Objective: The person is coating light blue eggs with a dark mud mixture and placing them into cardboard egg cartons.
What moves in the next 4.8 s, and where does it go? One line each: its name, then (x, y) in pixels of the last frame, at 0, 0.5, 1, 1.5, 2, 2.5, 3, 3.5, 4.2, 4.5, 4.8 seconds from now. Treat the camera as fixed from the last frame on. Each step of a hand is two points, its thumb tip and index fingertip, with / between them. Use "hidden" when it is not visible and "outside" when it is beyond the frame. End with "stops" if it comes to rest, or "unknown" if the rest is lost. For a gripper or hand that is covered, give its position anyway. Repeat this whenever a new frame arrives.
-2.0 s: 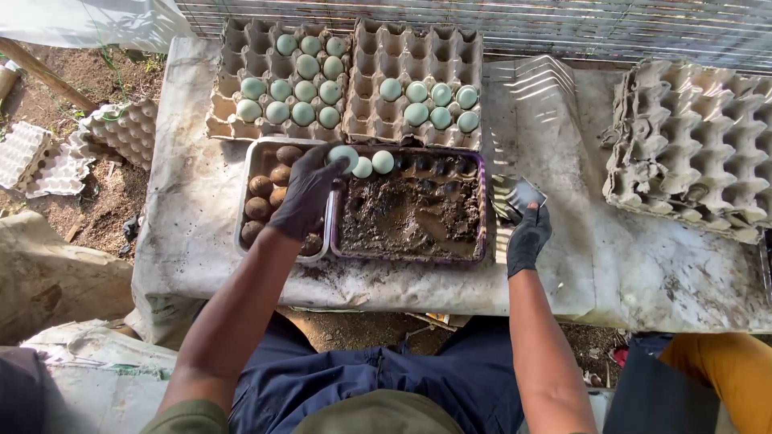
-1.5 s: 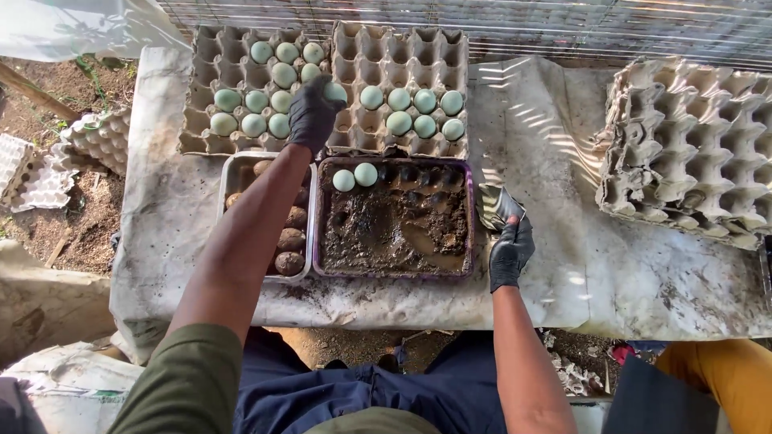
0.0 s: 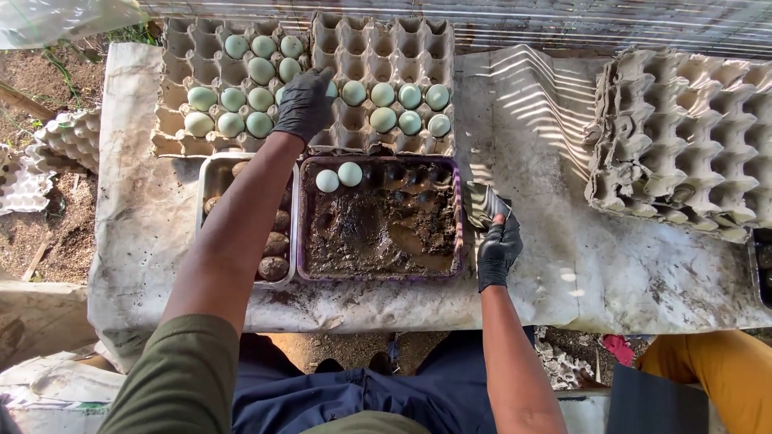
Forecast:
light blue egg: (328, 90) (347, 93) (331, 90) (358, 112) (374, 172) stops
light blue egg: (353, 93) (353, 93) (353, 93) (353, 93) (353, 93) (353, 93) (357, 92) (351, 82) (345, 244) (349, 292) (333, 319)
dark gray sandpaper piece: (497, 206) (495, 207) (497, 205) (497, 204) (496, 203) (496, 205) (497, 204) (492, 205) (498, 221) (369, 309) (350, 331)
left hand: (329, 99)/(332, 76) (343, 97)/(349, 86) (325, 90)/(324, 83) (366, 121)/(368, 102) (379, 175)/(378, 156) (370, 142)/(373, 121) (349, 104)/(356, 87) (358, 89)/(352, 61) (335, 251)/(345, 220) (342, 298)/(353, 262) (327, 320)/(335, 288)
right hand: (502, 217)/(503, 208) (500, 217)/(501, 209) (501, 216)/(502, 208) (501, 217)/(502, 206) (498, 210)/(499, 207) (496, 211)/(497, 208) (500, 216)/(500, 205) (496, 214)/(497, 206) (509, 228)/(502, 224) (387, 333)/(378, 307) (349, 355)/(344, 324)

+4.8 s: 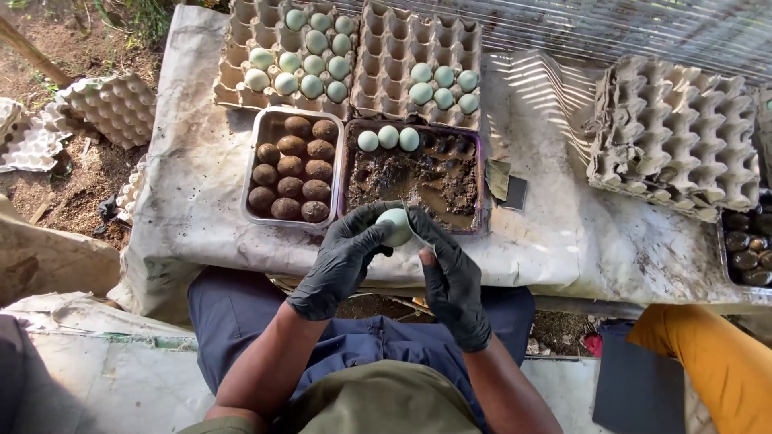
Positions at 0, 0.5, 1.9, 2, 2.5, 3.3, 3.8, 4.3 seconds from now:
light blue egg: (393, 227) (390, 228) (386, 219) (405, 241) (391, 230) (387, 214) (398, 228) (387, 225)
dark gray sandpaper piece: (416, 225) (395, 227) (394, 231) (394, 231) (396, 231) (402, 224) (405, 220) hidden
left hand: (392, 222)/(394, 203) (370, 201)/(381, 179) (362, 190)/(363, 157) (390, 219)/(388, 179) (370, 201)/(367, 165) (384, 200)/(385, 166) (378, 185)/(379, 157) (372, 192)/(369, 154)
right hand: (414, 246)/(411, 220) (392, 256)/(389, 223) (388, 256)/(389, 221) (411, 231)/(409, 202) (403, 247)/(395, 212) (409, 241)/(409, 205) (408, 235)/(404, 199) (403, 245)/(407, 201)

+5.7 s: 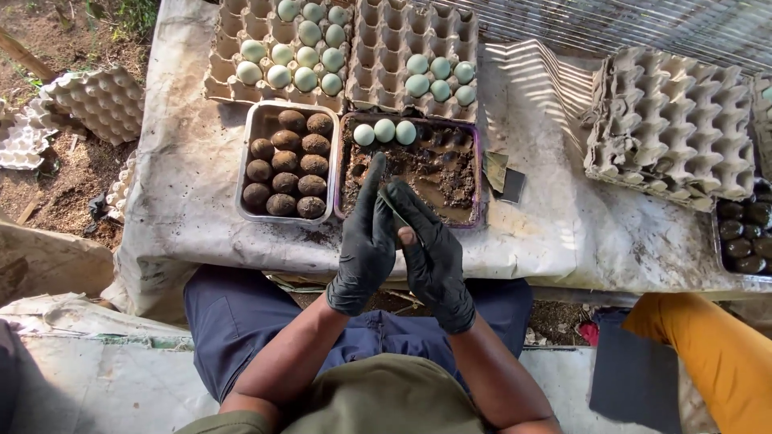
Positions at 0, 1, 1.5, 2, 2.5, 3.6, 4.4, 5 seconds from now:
light blue egg: hidden (346, 242) (378, 217) (379, 220) hidden (386, 217) (384, 222) (380, 215)
dark gray sandpaper piece: (390, 205) (487, 168) (471, 194) (386, 220) (394, 214) (409, 214) (396, 229) (386, 215)
left hand: (361, 189)/(360, 162) (338, 202)/(346, 196) (370, 180)/(384, 169) (369, 183)/(374, 166) (388, 196)/(388, 170) (363, 177)/(362, 155) (375, 177)/(379, 143) (359, 173)/(365, 153)
right hand: (397, 223)/(393, 187) (485, 168)/(491, 170) (471, 215)/(470, 204) (388, 250)/(380, 217) (405, 226)/(388, 190) (413, 229)/(403, 197) (392, 248)/(396, 209) (385, 246)/(381, 208)

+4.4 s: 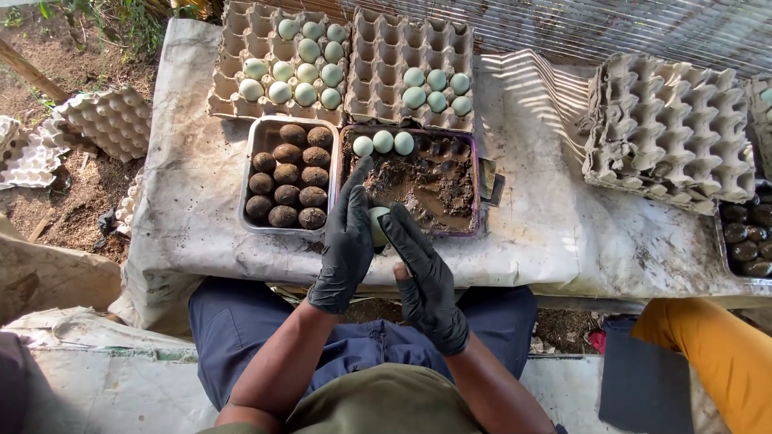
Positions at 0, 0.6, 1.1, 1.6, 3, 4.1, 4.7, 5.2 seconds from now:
light blue egg: (378, 225) (377, 219) (377, 214) (401, 228) (382, 207) (390, 229) (375, 207) (376, 206)
dark gray sandpaper piece: (388, 231) (380, 219) (399, 225) (414, 206) (401, 226) (394, 226) (404, 221) (386, 214)
left hand: (368, 181)/(371, 147) (354, 178)/(360, 158) (345, 174)/(354, 144) (392, 228)/(376, 181) (353, 175)/(366, 153) (378, 181)/(391, 173) (334, 171)/(362, 164) (362, 176)/(365, 153)
right hand: (385, 251)/(388, 212) (381, 249)/(375, 211) (403, 243)/(395, 209) (428, 226)/(411, 199) (407, 259)/(400, 216) (399, 232)/(390, 207) (404, 240)/(412, 209) (394, 241)/(382, 201)

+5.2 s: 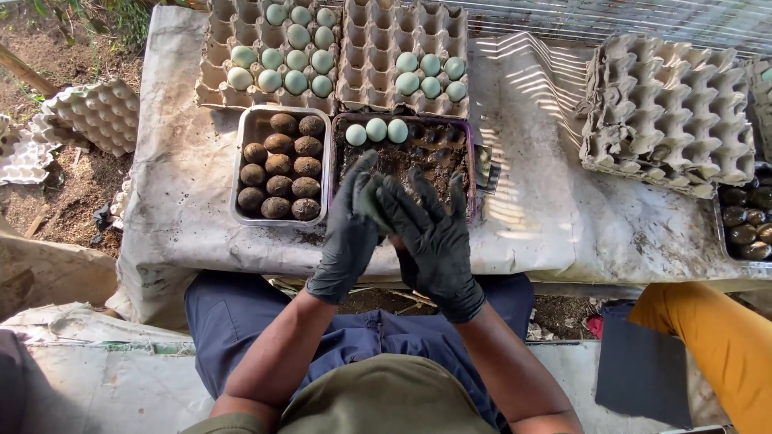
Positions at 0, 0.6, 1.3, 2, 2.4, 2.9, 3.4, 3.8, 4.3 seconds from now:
light blue egg: (369, 199) (370, 204) (370, 199) (380, 213) (373, 200) (385, 206) (379, 196) (384, 189) (378, 186)
dark gray sandpaper piece: (379, 207) (395, 211) (374, 204) (398, 207) (379, 215) (418, 186) (387, 203) (391, 200) (380, 213)
left hand: (354, 169)/(357, 146) (354, 169)/(366, 152) (347, 156)/(358, 146) (355, 173)/(366, 143) (353, 158)/(361, 135) (380, 164)/(387, 167) (365, 158)/(383, 161) (381, 175)/(389, 169) (370, 162)/(379, 156)
right hand: (387, 235)/(375, 194) (395, 231)/(393, 195) (375, 235)/(375, 197) (391, 217)/(389, 188) (384, 235)/(378, 196) (413, 207)/(417, 174) (389, 226)/(386, 186) (385, 228)/(391, 189) (376, 243)/(376, 207)

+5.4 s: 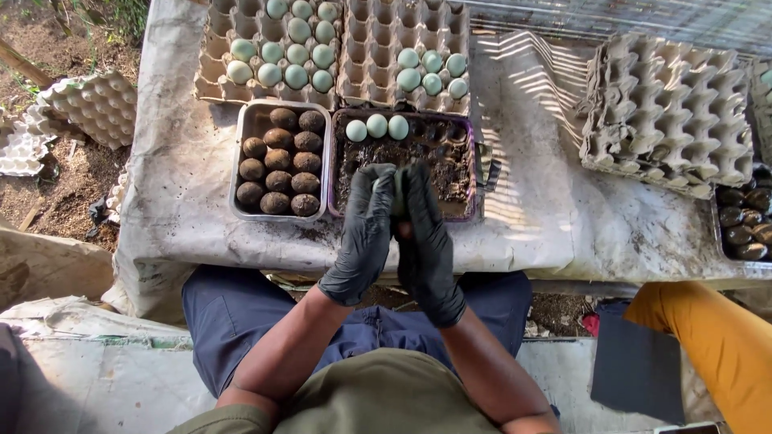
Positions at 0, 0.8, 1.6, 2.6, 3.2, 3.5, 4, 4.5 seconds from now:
light blue egg: (393, 193) hidden (384, 200) (377, 202) (386, 198) (382, 191) (394, 195) (379, 201)
dark gray sandpaper piece: (401, 193) (396, 194) (399, 190) (399, 206) (405, 194) (396, 194) (419, 188) (408, 204)
left hand: (386, 169)/(389, 166) (395, 189)/(406, 171) (381, 146)/(385, 141) (353, 150)/(376, 130) (381, 162)/(395, 167) (371, 155)/(402, 157) (418, 208)/(392, 167) (413, 213)/(379, 172)
right hand: (395, 217)/(410, 173) (385, 227)/(394, 176) (397, 216)/(398, 180) (403, 229)/(397, 194) (416, 216)/(400, 179) (404, 227)/(390, 193) (434, 214)/(428, 196) (417, 218)/(411, 199)

